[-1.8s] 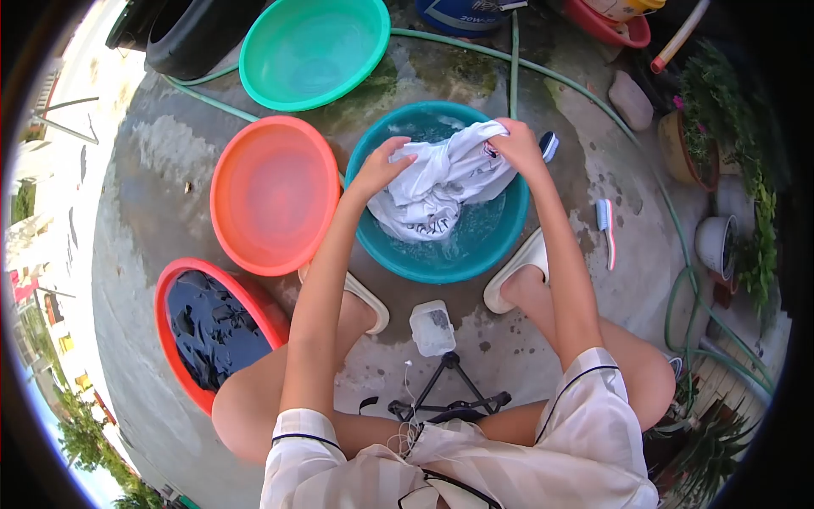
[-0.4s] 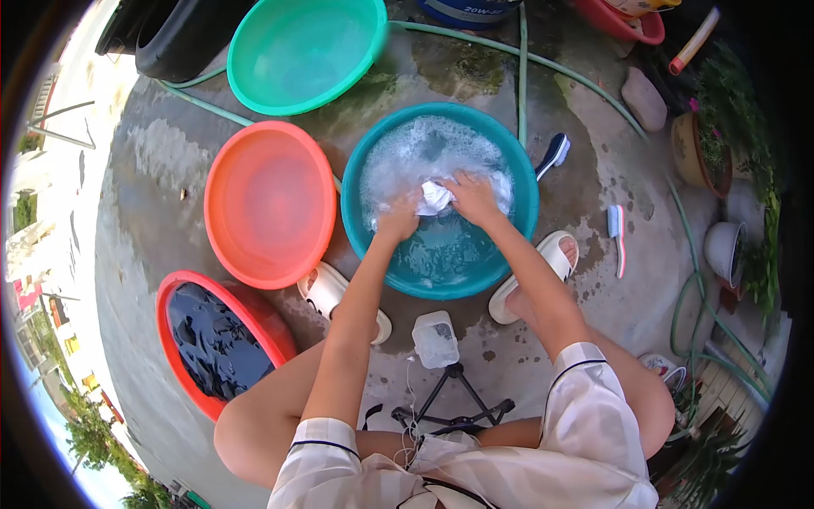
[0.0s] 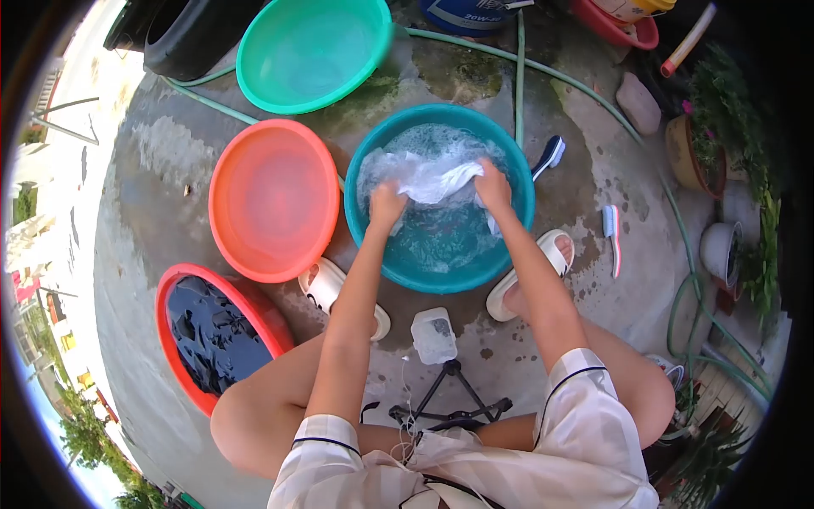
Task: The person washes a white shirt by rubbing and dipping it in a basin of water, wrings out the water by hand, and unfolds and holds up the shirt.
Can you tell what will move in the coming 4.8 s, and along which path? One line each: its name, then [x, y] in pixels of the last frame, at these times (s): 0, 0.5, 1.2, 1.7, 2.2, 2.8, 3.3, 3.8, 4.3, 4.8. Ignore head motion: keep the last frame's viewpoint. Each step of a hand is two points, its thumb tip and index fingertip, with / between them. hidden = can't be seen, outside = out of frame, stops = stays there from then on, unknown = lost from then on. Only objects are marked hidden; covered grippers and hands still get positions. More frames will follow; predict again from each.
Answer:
white printed T-shirt: [438, 179] [584, 180] [469, 197] [435, 196] [471, 174] [592, 259] [439, 203] [445, 188] [657, 291] [497, 215]
left hand: [403, 193]/[398, 186] [618, 204]/[561, 116] [431, 206]/[416, 191] [427, 215]/[417, 203] [385, 116]/[394, 111] [646, 246]/[586, 76] [419, 215]/[419, 190] [394, 181]/[391, 181] unknown
right hand: [473, 176]/[476, 162] [698, 72]/[721, 41] [497, 164]/[511, 158] [450, 210]/[457, 199] [574, 132]/[575, 117] [724, 144]/[687, 94] [447, 215]/[443, 191] [495, 168]/[500, 161] unknown

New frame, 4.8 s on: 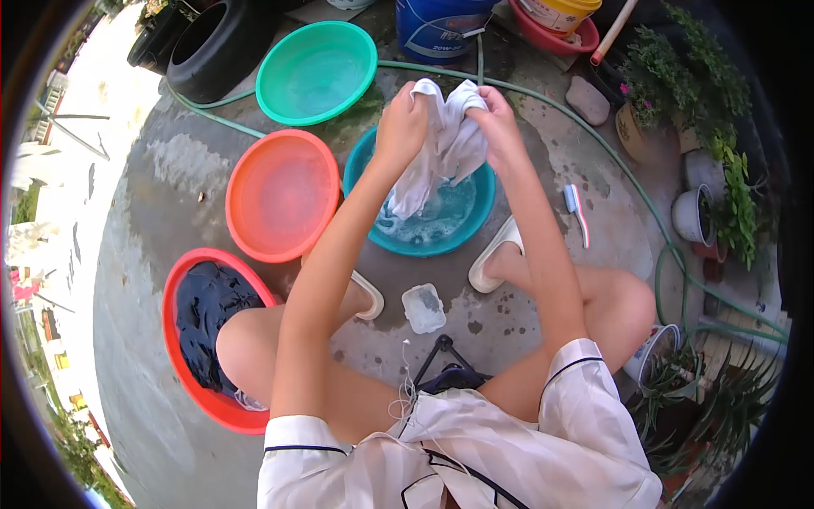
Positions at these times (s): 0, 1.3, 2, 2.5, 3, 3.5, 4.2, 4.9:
white printed T-shirt: [444, 143] [460, 67] [458, 63] [425, 99] [443, 63] [400, 51] [411, 113] [392, 147]
left hand: [421, 89]/[422, 91] outside outside [309, 101]/[305, 102] [478, 135]/[418, 22] [377, 63]/[363, 29] [400, 132]/[393, 108] [404, 102]/[426, 96]
right hand: [461, 103]/[464, 92] outside [417, 137]/[436, 100] [509, 43]/[501, 11] outside [581, 30]/[498, 40] [459, 114]/[449, 90] [424, 39]/[416, 24]

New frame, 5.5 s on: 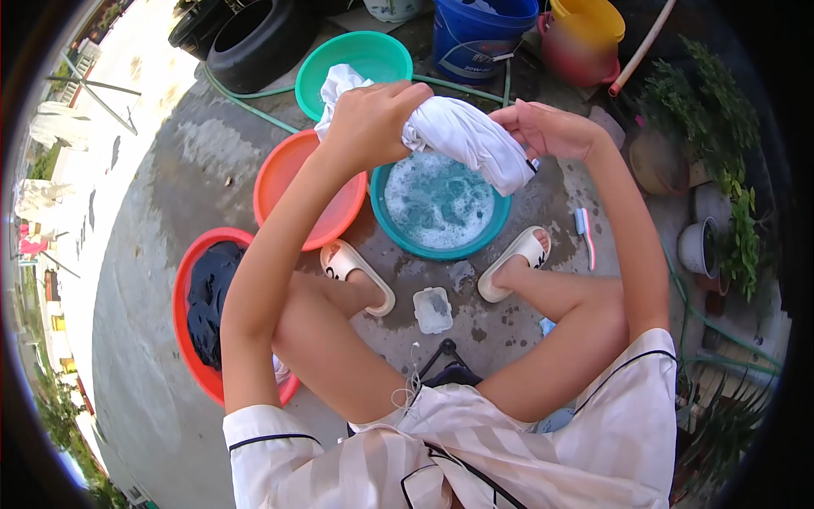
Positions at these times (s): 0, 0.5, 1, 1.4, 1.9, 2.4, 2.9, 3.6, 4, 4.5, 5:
white printed T-shirt: [439, 127] [430, 148] [438, 133] [439, 155] [431, 157] [440, 104] [456, 99] [414, 114] [433, 104] [424, 103] [424, 131]
left hand: [420, 134]/[424, 101] [411, 111]/[419, 104] [447, 135]/[447, 114] [459, 141]/[470, 125] [448, 141]/[462, 127] [429, 145]/[429, 78] [469, 154]/[439, 45] [371, 34]/[406, 23] [414, 20]/[446, 21] [437, 81]/[424, 80] [420, 119]/[410, 115]
right hand: [515, 107]/[477, 121] [490, 209]/[432, 194] [487, 104]/[479, 86] [493, 90]/[480, 74] [492, 87]/[478, 70] [505, 72]/[483, 57] [498, 50]/[492, 38] [499, 70]/[440, 101] [512, 101]/[401, 103] [399, 140]/[406, 126] [388, 158]/[411, 153]

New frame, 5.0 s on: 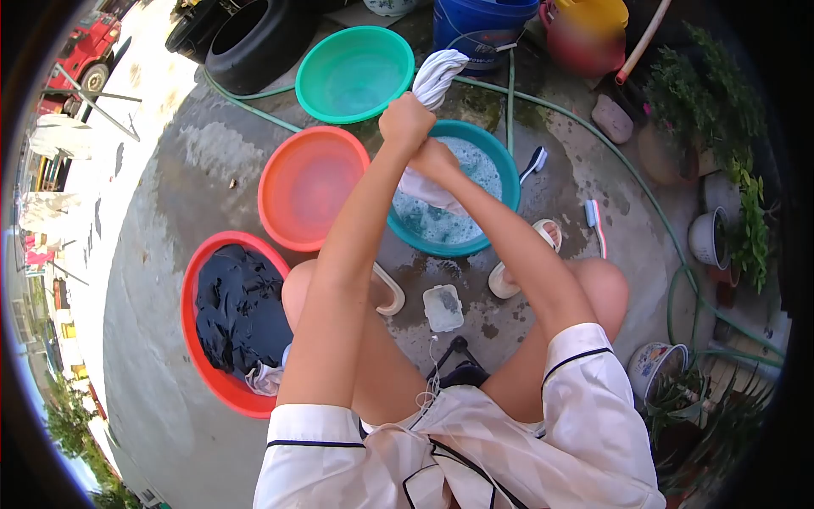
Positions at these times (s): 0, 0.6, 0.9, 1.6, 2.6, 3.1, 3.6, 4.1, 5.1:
white printed T-shirt: [427, 125] [475, 115] [465, 134] [445, 115] [441, 114] [403, 77] [434, 64] [464, 74] [306, 63]
left hand: [423, 113]/[412, 109] [407, 40]/[496, 45] [412, 52]/[504, 57] [456, 90]/[424, 80] outside/[393, 0] [376, 49]/[390, 48] [400, 171]/[378, 118] [478, 93]/outside [398, 76]/[420, 62]
right hand: [392, 155]/[416, 148] [510, 158]/[437, 144] [506, 189]/[433, 193] [414, 148]/[425, 147] [520, 155]/[430, 162] [502, 104]/[496, 75] [514, 7]/outside [486, 3]/outside [525, 40]/[470, 73]

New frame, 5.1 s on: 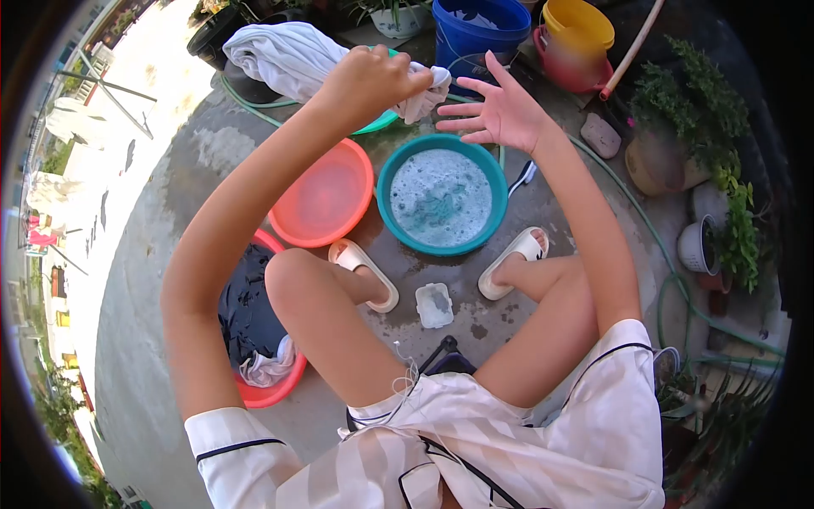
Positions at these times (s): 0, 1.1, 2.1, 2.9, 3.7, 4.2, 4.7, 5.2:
white printed T-shirt: [331, 69] [346, 86] [378, 145] [372, 156] [395, 112] [392, 149] [394, 163] [388, 165]
left hand: [397, 83]/[413, 73] [401, 88]/[433, 76] [403, 138]/[404, 126] [398, 154]/[402, 147] [375, 107]/[394, 85] [393, 138]/[415, 148] [387, 161]/[407, 147] [391, 166]/[401, 158]
right hand: [491, 55]/[454, 84] [417, 78]/[399, 97] [425, 89]/[430, 96] [416, 102]/[423, 107] [475, 79]/[460, 95] [446, 183]/[358, 210] [408, 187]/[406, 192] [406, 171]/[408, 181]

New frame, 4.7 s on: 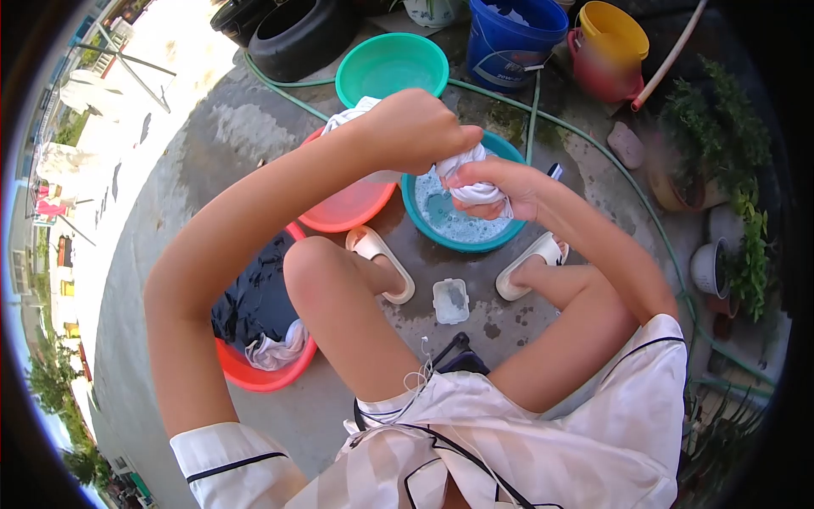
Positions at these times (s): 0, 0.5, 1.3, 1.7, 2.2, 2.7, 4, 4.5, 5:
white printed T-shirt: [439, 155] [427, 156] [420, 46] [460, 78] [462, 97] [458, 153] [400, 44] [450, 66] [496, 55]
left hand: [430, 152]/[453, 140] [429, 157]/[440, 149] [428, 55]/[440, 8] [480, 35]/[511, 5] [504, 69]/[501, 52] [463, 130]/[455, 125] [445, 35]/outside outside [524, 39]/[512, 22]
right hand: [454, 182]/[449, 186] [446, 164]/[446, 174] [545, 91]/[556, 89] [521, 51]/[428, 69] [423, 159]/[416, 125] [419, 167]/[427, 166] [557, 136]/[553, 127] [464, 237]/[473, 130] [570, 101]/[553, 81]

